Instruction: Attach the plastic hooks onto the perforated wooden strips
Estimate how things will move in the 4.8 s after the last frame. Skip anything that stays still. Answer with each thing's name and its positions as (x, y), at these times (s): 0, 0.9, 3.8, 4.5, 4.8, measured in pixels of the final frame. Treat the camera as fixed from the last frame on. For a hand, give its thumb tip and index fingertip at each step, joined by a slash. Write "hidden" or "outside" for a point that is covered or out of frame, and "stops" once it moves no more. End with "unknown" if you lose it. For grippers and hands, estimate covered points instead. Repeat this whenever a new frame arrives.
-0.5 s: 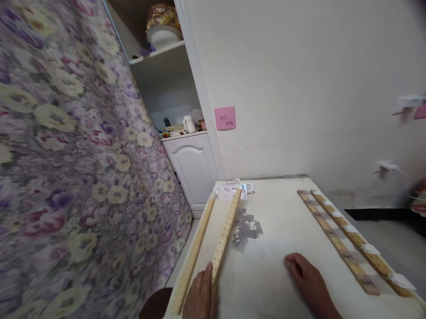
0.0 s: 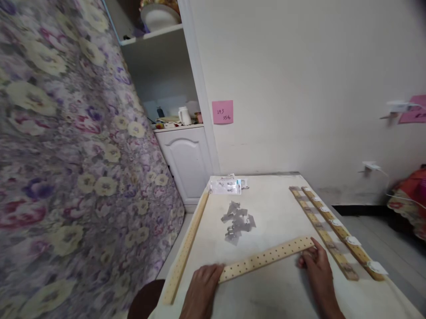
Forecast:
clear plastic adhesive hook: hidden hidden (236, 235) (202, 272) (198, 273)
left hand: (215, 284)/(225, 268) (202, 273)/(198, 255) unknown
right hand: (306, 250)/(313, 238) (323, 281)/(324, 267) (236, 240)/(236, 244) (208, 271)/(206, 274) (205, 271)/(199, 271)

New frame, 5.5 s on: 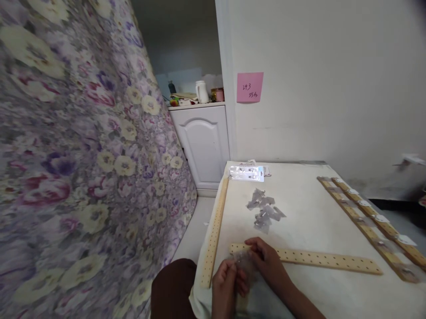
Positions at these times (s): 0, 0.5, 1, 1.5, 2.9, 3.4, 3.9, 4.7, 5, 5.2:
clear plastic adhesive hook: (242, 261) (240, 252) (237, 250) (236, 249) (235, 248) (236, 246) (236, 243) (235, 243) (236, 243) (234, 237)
left hand: (237, 262)/(239, 271) (238, 261)/(233, 254) (236, 259)/(233, 252) (234, 256)/(233, 249) (235, 253)/(235, 249) (236, 255)/(232, 248) (236, 254)/(234, 249) (237, 253)/(235, 250) (238, 256)/(234, 249) (238, 255)/(231, 247)
right hand: (250, 253)/(246, 247) (243, 240)/(237, 240) (238, 238)/(232, 238) (238, 240)/(232, 237) (239, 248)/(232, 237) (238, 245)/(233, 235) (238, 246)/(234, 236) (237, 247)/(234, 235) (254, 248)/(250, 238) (286, 266)/(279, 249)

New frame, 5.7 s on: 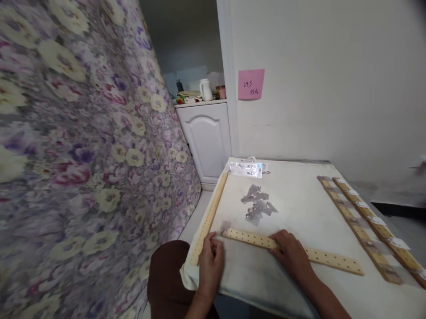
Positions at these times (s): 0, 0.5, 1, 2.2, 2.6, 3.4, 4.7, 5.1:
clear plastic adhesive hook: hidden (255, 215) (254, 211) (252, 239) (239, 230) stops
left hand: (220, 242)/(216, 234) (242, 237)/(245, 235) (249, 214)/(252, 213) (248, 247)/(248, 250) (237, 240)/(239, 241) (236, 238)/(237, 237) (234, 237)/(235, 231) (234, 237)/(235, 232)
right hand: (274, 249)/(269, 242) (273, 244)/(270, 235) (282, 236)/(278, 233) (258, 235)/(254, 233) (246, 225)/(241, 223) stops

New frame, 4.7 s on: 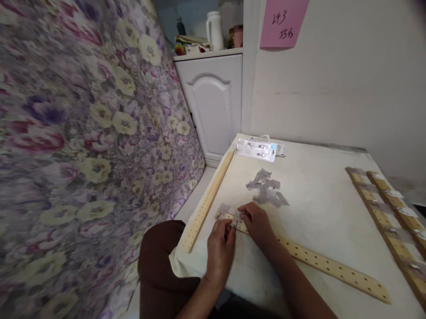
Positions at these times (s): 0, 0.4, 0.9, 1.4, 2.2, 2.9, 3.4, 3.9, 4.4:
clear plastic adhesive hook: (257, 212) (257, 212) (257, 212) (257, 212) (257, 212) (258, 207) (262, 210) (271, 233) (263, 233)
left hand: (232, 229)/(233, 223) (232, 229)/(234, 223) (233, 228)/(236, 225) (233, 229)/(234, 224) (230, 230)/(231, 227) (250, 203)/(253, 205) (253, 207)/(257, 209) (261, 237)/(263, 242) (257, 244)/(257, 251)
right hand: (245, 216)/(239, 213) (243, 216)/(239, 213) (240, 219)/(238, 213) (239, 219)/(237, 208) (278, 225)/(273, 222) (286, 226)/(280, 224) (286, 225)/(280, 222) (279, 231)/(275, 225) (266, 224)/(260, 222)

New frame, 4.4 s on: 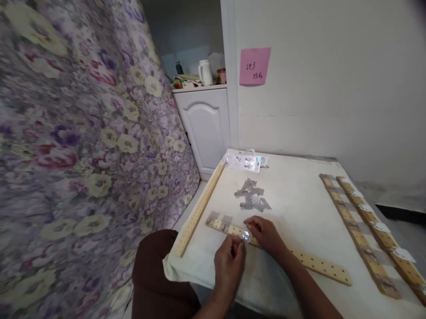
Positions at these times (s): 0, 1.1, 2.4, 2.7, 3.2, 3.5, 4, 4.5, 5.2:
clear plastic adhesive hook: (246, 234) (240, 228) stops
left hand: (241, 243)/(241, 250) (233, 239)/(235, 244) stops
right hand: (249, 226)/(245, 224) (243, 222)/(239, 221) (242, 223)/(238, 220) (242, 224)/(238, 220) (242, 226)/(239, 221) (242, 226)/(239, 221) (241, 231)/(239, 221) (241, 231)/(239, 220) (241, 231)/(237, 217)

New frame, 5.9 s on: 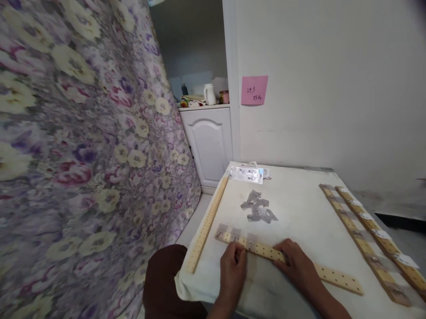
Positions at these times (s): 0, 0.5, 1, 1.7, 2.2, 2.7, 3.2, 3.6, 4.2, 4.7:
perforated wooden strip: (282, 258) (273, 251) (270, 248) stops
clear plastic adhesive hook: hidden hidden (253, 214) (254, 211) (269, 215) (267, 238) (260, 236) stops
left hand: (243, 251)/(244, 256) (242, 252)/(243, 258) (244, 246)/(245, 249) (246, 210)/(249, 214) (261, 212)/(261, 217) (257, 242)/(257, 243) (255, 244)/(255, 245) (253, 240)/(254, 240) stops
right hand: (278, 261)/(275, 255) (266, 249)/(266, 245) (265, 248)/(264, 242) (253, 276)/(249, 275) (254, 274)/(250, 274) (280, 243)/(278, 236) (267, 233)/(262, 232) (265, 231)/(261, 228) stops

